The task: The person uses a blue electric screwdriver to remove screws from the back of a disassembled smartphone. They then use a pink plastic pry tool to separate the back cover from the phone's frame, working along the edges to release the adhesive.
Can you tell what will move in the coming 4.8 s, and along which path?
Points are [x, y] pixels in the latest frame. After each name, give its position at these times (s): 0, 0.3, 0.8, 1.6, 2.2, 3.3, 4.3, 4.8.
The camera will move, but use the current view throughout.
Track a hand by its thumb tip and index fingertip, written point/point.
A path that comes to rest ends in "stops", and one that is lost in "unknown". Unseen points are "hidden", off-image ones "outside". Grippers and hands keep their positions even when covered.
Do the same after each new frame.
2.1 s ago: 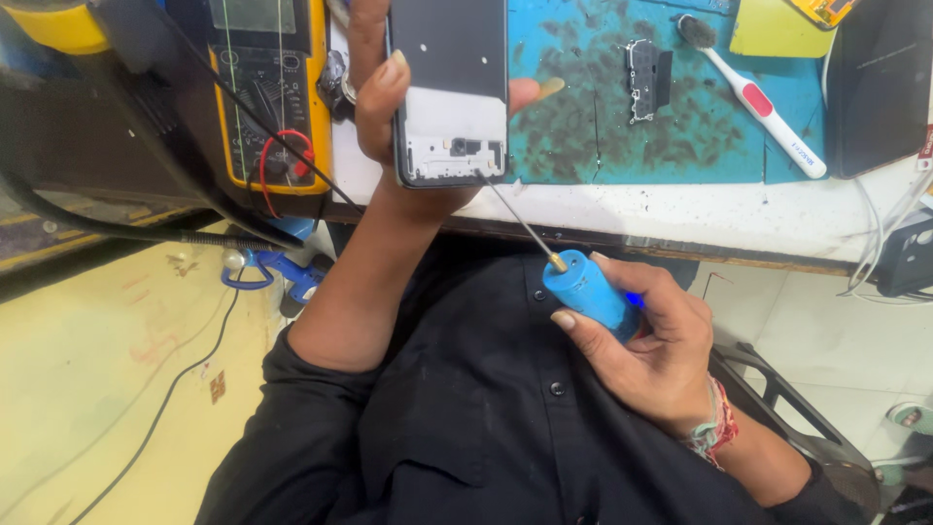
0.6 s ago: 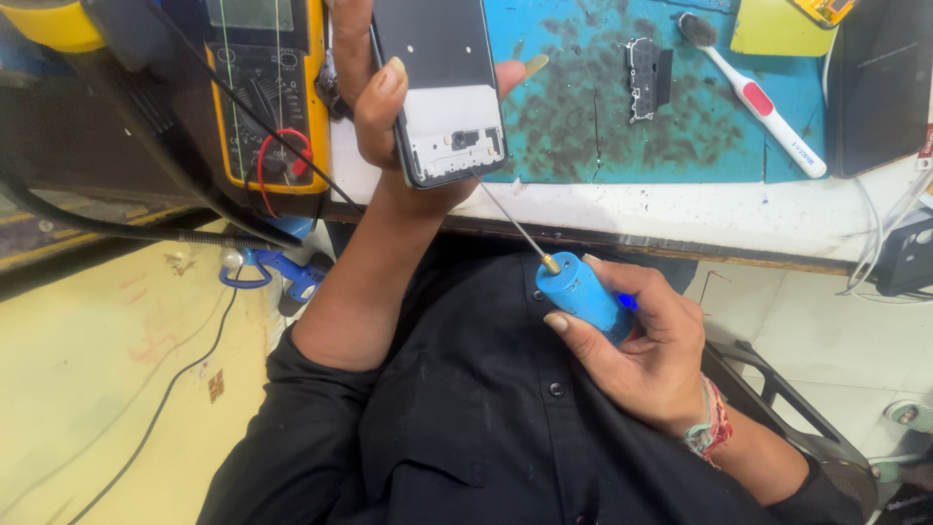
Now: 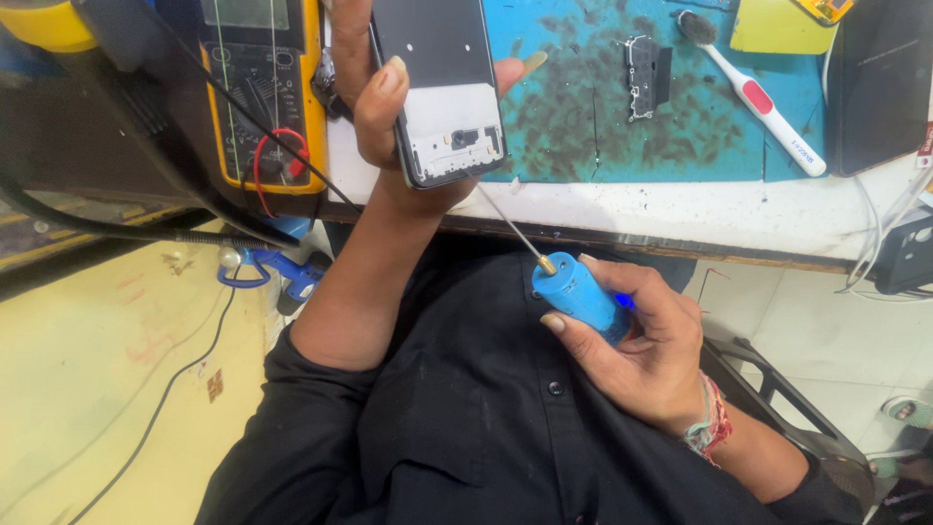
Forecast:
disassembled black smartphone: [439, 66] [434, 67] [439, 69] [450, 73] [465, 75] [499, 68] [523, 102] [546, 130]
blue electric screwdriver: [577, 296] [590, 291] [584, 292] [552, 299] [554, 287] [579, 190] [681, 230] [697, 237]
left hand: [517, 65]/[405, 80] [517, 67]/[399, 83] [520, 71]/[402, 82] [522, 73]/[419, 86] [533, 87]/[440, 90] [552, 109]/[464, 104] [443, 10]/[581, 53] [498, 33]/[595, 80]
right hand: [556, 318]/[588, 265] [566, 311]/[596, 262] [562, 312]/[593, 262] [533, 329]/[554, 270] [539, 319]/[552, 259] [563, 222]/[581, 164] [649, 241]/[701, 206] [672, 241]/[718, 207]

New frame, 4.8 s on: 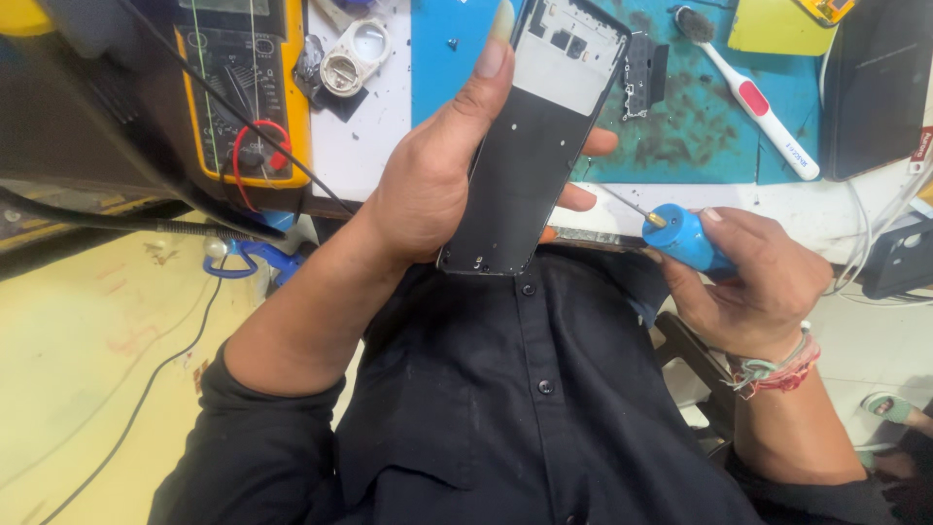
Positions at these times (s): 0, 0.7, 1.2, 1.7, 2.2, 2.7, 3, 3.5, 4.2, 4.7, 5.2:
disassembled black smartphone: [535, 134] [533, 133] [527, 125] [524, 117] [513, 103] [500, 97] [495, 96] [496, 96] [480, 82] [470, 83] [449, 77]
blue electric screwdriver: [688, 242] [679, 248] [659, 264] [648, 279] [632, 290] [632, 293] [633, 292] [635, 292] [630, 289] [622, 290] [618, 286]
left hand: [485, 35]/[587, 83] [492, 30]/[587, 84] [474, 11]/[580, 91] [458, 4]/[580, 79] [433, 10]/[569, 48] [405, 11]/[549, 36] [399, 13]/[545, 46] [401, 16]/[546, 57] [370, 21]/[527, 28] [351, 32]/[524, 48] [315, 62]/[499, 52]
right hand: [663, 245]/[710, 213] [658, 251]/[701, 221] [646, 268]/[683, 241] [633, 285]/[664, 257] [616, 300]/[648, 268] [610, 306]/[645, 271] [607, 306]/[645, 269] [617, 304]/[654, 271] [607, 302]/[651, 265] [599, 308]/[641, 264] [597, 305]/[641, 262]

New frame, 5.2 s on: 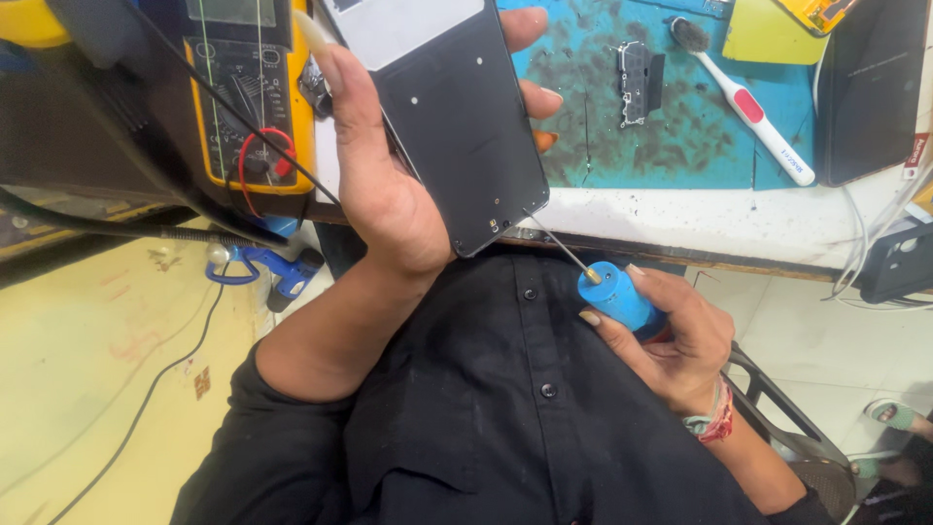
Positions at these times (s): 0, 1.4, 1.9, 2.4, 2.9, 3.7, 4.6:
disassembled black smartphone: [446, 93] [413, 97] [406, 100] [396, 99] [387, 100] [345, 117] [364, 124]
blue electric screwdriver: [615, 295] [598, 303] [596, 303] [596, 302] [590, 304] [584, 298] [578, 299]
left hand: [316, 80]/[495, 68] [287, 116]/[464, 68] [291, 141]/[460, 69] [285, 142]/[458, 72] [281, 146]/[439, 63] [271, 216]/[363, 24] [305, 313]/[342, 8]
right hand: [594, 313]/[638, 271] [576, 320]/[612, 275] [574, 319]/[612, 275] [573, 321]/[611, 278] [570, 321]/[605, 279] [563, 322]/[602, 273] [555, 321]/[594, 272]

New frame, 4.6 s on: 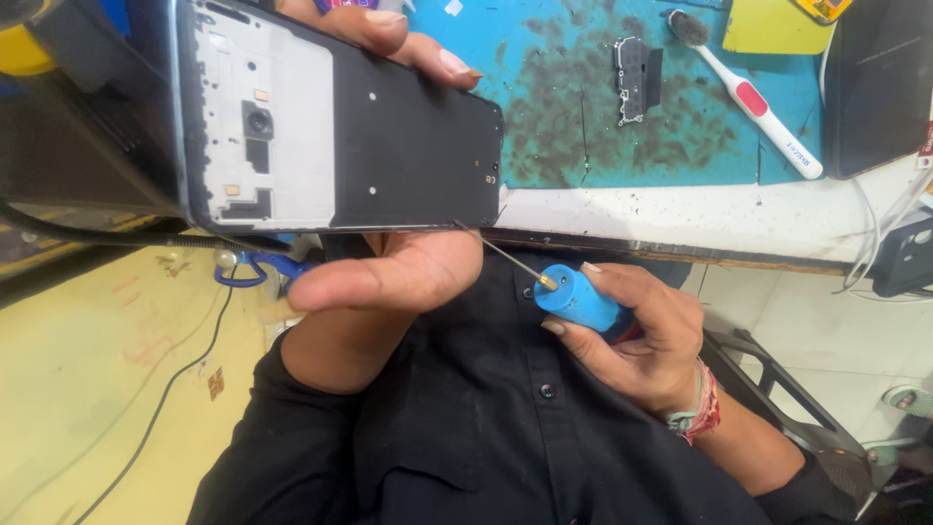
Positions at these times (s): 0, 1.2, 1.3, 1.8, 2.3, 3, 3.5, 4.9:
disassembled black smartphone: [347, 131] [390, 145] [397, 145] [410, 122] [474, 122] [490, 132] [494, 137] [528, 166]
blue electric screwdriver: [577, 299] [556, 303] [555, 304] [591, 299] [543, 342] [670, 226] [668, 231] [693, 271]
left hand: [293, 324]/[320, 14] [353, 334]/[331, 21] [360, 330]/[339, 18] [291, 185]/[407, 21] [362, 123]/[501, 46] [365, 141]/[523, 44] [379, 147]/[527, 58] [431, 60]/[588, 115]
right hand: [554, 321]/[592, 271] [536, 331]/[569, 272] [534, 330]/[568, 271] [548, 337]/[609, 246] [521, 305]/[537, 285] [604, 239]/[635, 207] [606, 214]/[646, 205] [671, 277]/[709, 243]

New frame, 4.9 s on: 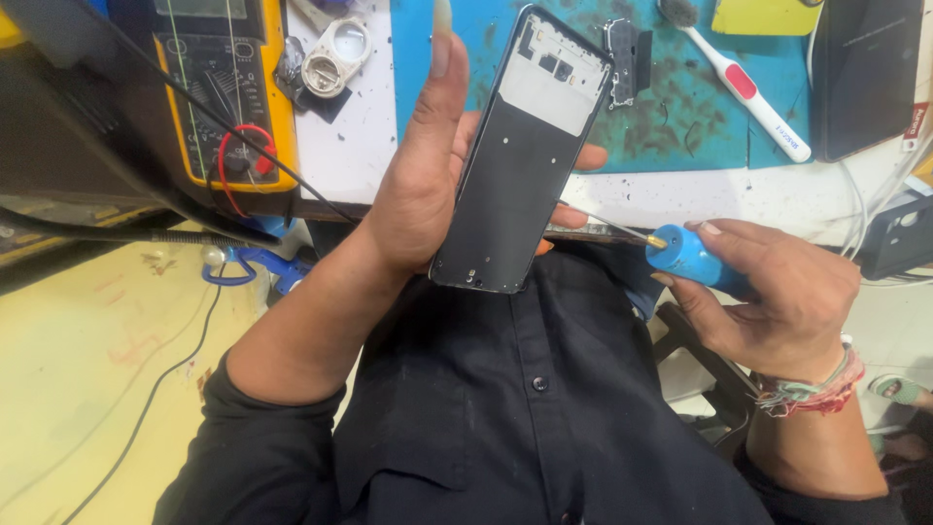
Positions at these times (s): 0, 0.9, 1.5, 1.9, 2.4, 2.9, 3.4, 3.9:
disassembled black smartphone: [522, 150] [520, 141] [523, 134] [522, 131] [519, 129] [507, 117] [490, 100] [449, 85]
blue electric screwdriver: [691, 260] [674, 273] [664, 281] [658, 287] [651, 291] [645, 292] [633, 295] [920, 184]
left hand: [420, 37]/[583, 100] [405, 25]/[582, 91] [404, 24]/[579, 91] [410, 36]/[569, 105] [410, 42]/[561, 115] [378, 25]/[558, 94] [342, 34]/[536, 68] [414, 98]/[465, 39]
right hand: [669, 266]/[707, 231] [657, 279]/[685, 240] [653, 289]/[681, 256] [642, 295]/[666, 257] [636, 300]/[657, 261] [625, 307]/[653, 269] [614, 315]/[644, 272] [864, 198]/outside

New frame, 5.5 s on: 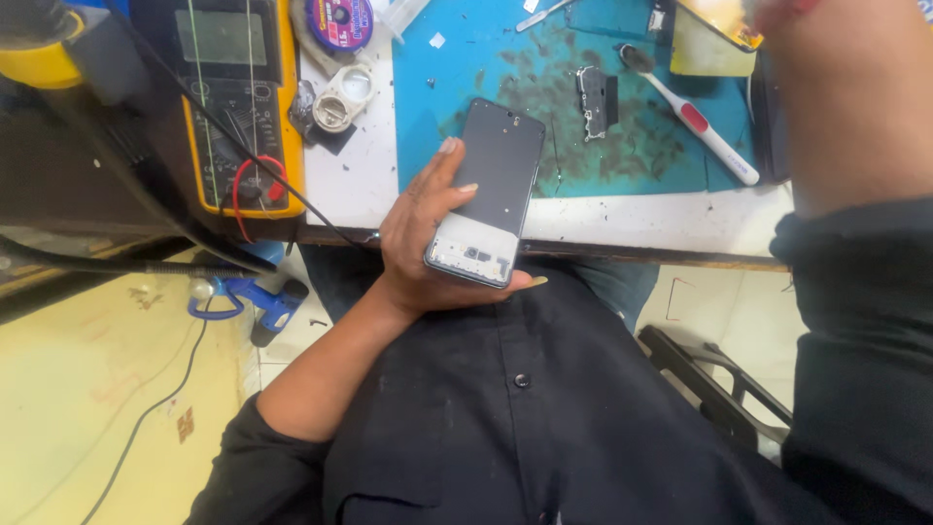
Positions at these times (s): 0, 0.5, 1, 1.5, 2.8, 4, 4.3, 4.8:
pink pry tool: hidden [599, 123] [573, 117] [579, 116] [558, 151] [578, 117] [560, 134] [545, 198]
left hand: [533, 276]/[465, 189] [534, 267]/[468, 184] [533, 269]/[465, 185] [533, 266]/[465, 185] [531, 263]/[465, 191] [532, 259]/[466, 187] [529, 262]/[445, 153] [522, 263]/[417, 136]

